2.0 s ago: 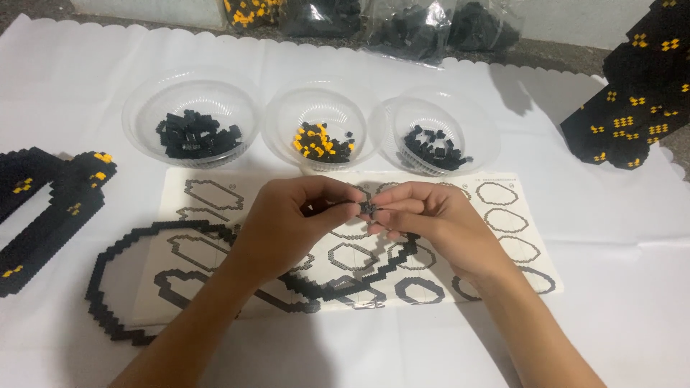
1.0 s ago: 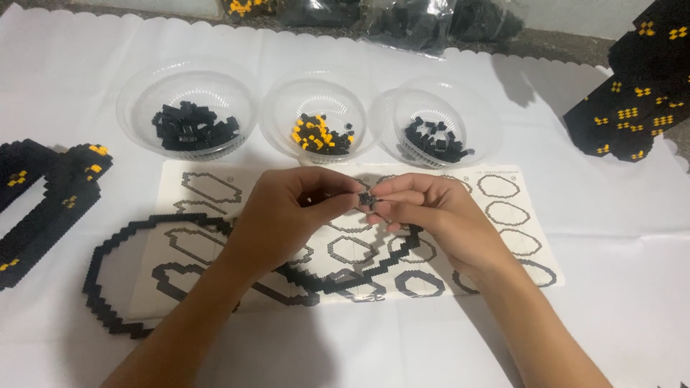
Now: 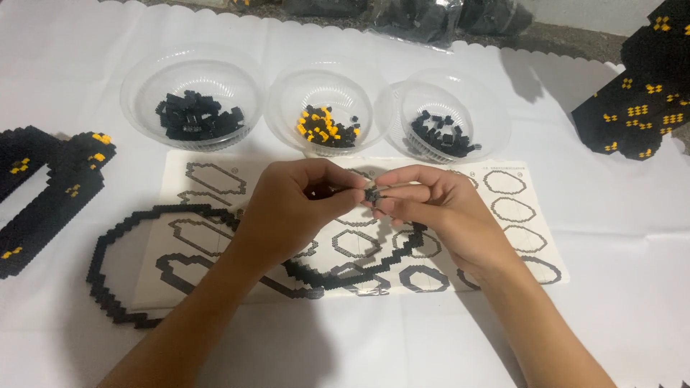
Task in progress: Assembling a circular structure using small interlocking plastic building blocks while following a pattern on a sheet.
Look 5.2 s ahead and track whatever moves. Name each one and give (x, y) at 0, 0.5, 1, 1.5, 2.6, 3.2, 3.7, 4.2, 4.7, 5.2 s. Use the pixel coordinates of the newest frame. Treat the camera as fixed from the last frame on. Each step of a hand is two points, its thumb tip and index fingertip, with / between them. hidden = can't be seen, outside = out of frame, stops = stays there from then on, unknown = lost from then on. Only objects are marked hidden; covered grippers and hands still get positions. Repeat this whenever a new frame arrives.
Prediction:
left hand: (354, 199)/(358, 188) (358, 202)/(360, 193) (360, 207)/(362, 183) (362, 206)/(362, 184) (307, 185)/(312, 172) (304, 179)/(310, 160) (340, 190)/(346, 176) (347, 194)/(357, 181) (344, 203)/(352, 189) (340, 205)/(351, 187)
right hand: (389, 210)/(378, 185) (387, 213)/(374, 184) (380, 216)/(367, 189) (380, 216)/(367, 190) (395, 221)/(382, 205) (379, 205)/(369, 190) stops

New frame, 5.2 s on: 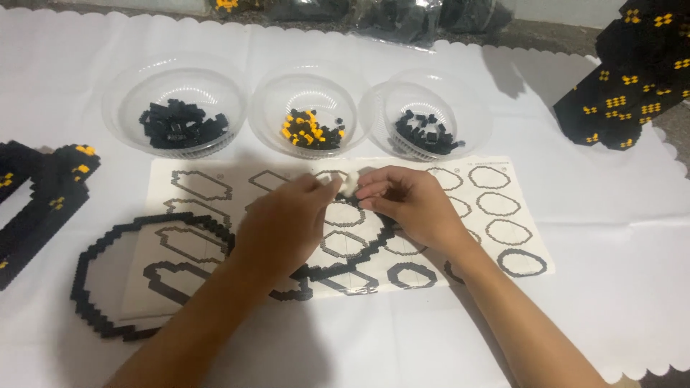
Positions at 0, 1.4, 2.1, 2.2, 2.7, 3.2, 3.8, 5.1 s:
smaller black building-block ring: (333, 237) (332, 236) (332, 236) (333, 235) (335, 236) (337, 235) (351, 223) (345, 206)
small white plastic hammer: (345, 184) (352, 183) (321, 175) (321, 175) (316, 177) (314, 175) (317, 171) (324, 182)
left hand: (326, 206)/(336, 187) (330, 202)/(342, 184) (306, 186)/(312, 174) (305, 186)/(311, 174) (296, 184)/(303, 172) (296, 189)/(302, 176) (303, 167)/(301, 168) (315, 166)/(318, 154)
right hand: (366, 207)/(357, 189) (373, 211)/(363, 194) (377, 230)/(374, 200) (378, 230)/(375, 200) (380, 223)/(373, 202) (378, 212)/(369, 197) (390, 204)/(380, 179) (390, 196)/(379, 153)

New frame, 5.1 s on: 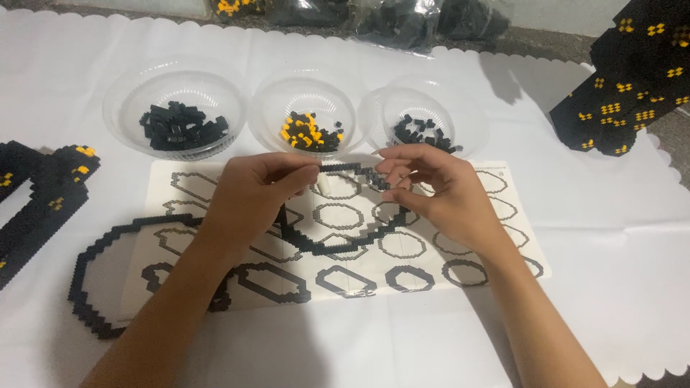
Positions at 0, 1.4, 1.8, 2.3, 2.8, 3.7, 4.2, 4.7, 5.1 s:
left hand: (313, 169)/(316, 157) (320, 176)/(321, 157) (321, 179)/(320, 161) (318, 173)/(320, 158) (315, 173)/(321, 156) (314, 177)/(319, 158) (323, 183)/(323, 163) (318, 181)/(320, 161) (318, 179)/(320, 160)

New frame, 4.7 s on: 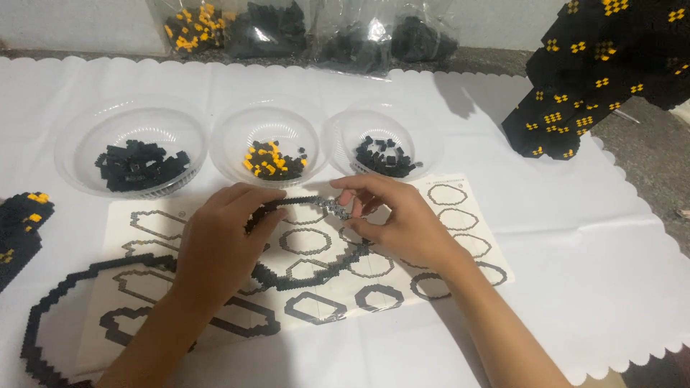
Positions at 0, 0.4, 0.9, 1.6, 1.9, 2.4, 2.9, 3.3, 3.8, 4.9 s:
smaller black building-block ring: (306, 244) (305, 243) (306, 244) (312, 257) (314, 252) (307, 241) stops
left hand: (278, 211)/(279, 191) (278, 209)/(279, 190) (277, 206)/(278, 188) (286, 222)/(284, 207) (290, 213)/(284, 210) (281, 204)/(282, 194) stops

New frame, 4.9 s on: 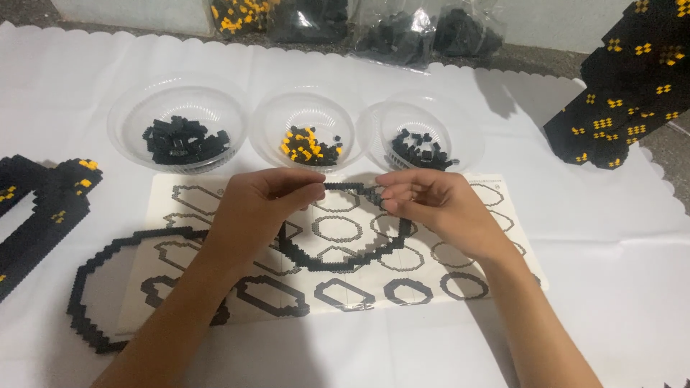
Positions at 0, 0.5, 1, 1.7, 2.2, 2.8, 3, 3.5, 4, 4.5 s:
smaller black building-block ring: (344, 227) (342, 225) (342, 225) (342, 226) (342, 226) (354, 236) (354, 238) (356, 240) (355, 240) (323, 209)
left hand: (318, 190)/(323, 173) (317, 188)/(320, 171) (318, 187)/(319, 173) (317, 188)/(320, 173) (319, 189)/(322, 173) (328, 201)/(332, 185) (332, 204)/(336, 190) (334, 205)/(338, 193) (335, 205)/(339, 194) (294, 165)/(295, 158)
right hand: (391, 212)/(379, 184) (403, 188)/(390, 180) (396, 206)/(383, 190) (396, 211)/(382, 190) (394, 209)/(379, 193) (377, 201)/(368, 197) (372, 205)/(366, 202) (370, 210)/(366, 206) (370, 207)/(366, 205) (389, 179)/(365, 209)

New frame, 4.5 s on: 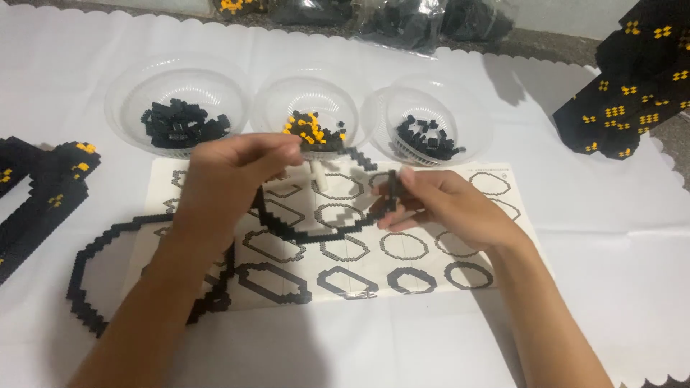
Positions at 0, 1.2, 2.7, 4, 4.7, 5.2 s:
smaller black building-block ring: (327, 194) (343, 121) (346, 128) (352, 121) (358, 117) (353, 120)
left hand: (297, 148)/(299, 140) (337, 192)/(340, 160) (354, 190)/(340, 169) (363, 197)/(345, 162) (355, 191)/(348, 165) (357, 193)/(349, 169)
right hand: (395, 163)/(369, 196) (409, 169)/(417, 179) (370, 193)/(371, 174) (375, 196)/(380, 169) (385, 189)/(391, 161) (380, 191)/(387, 163)

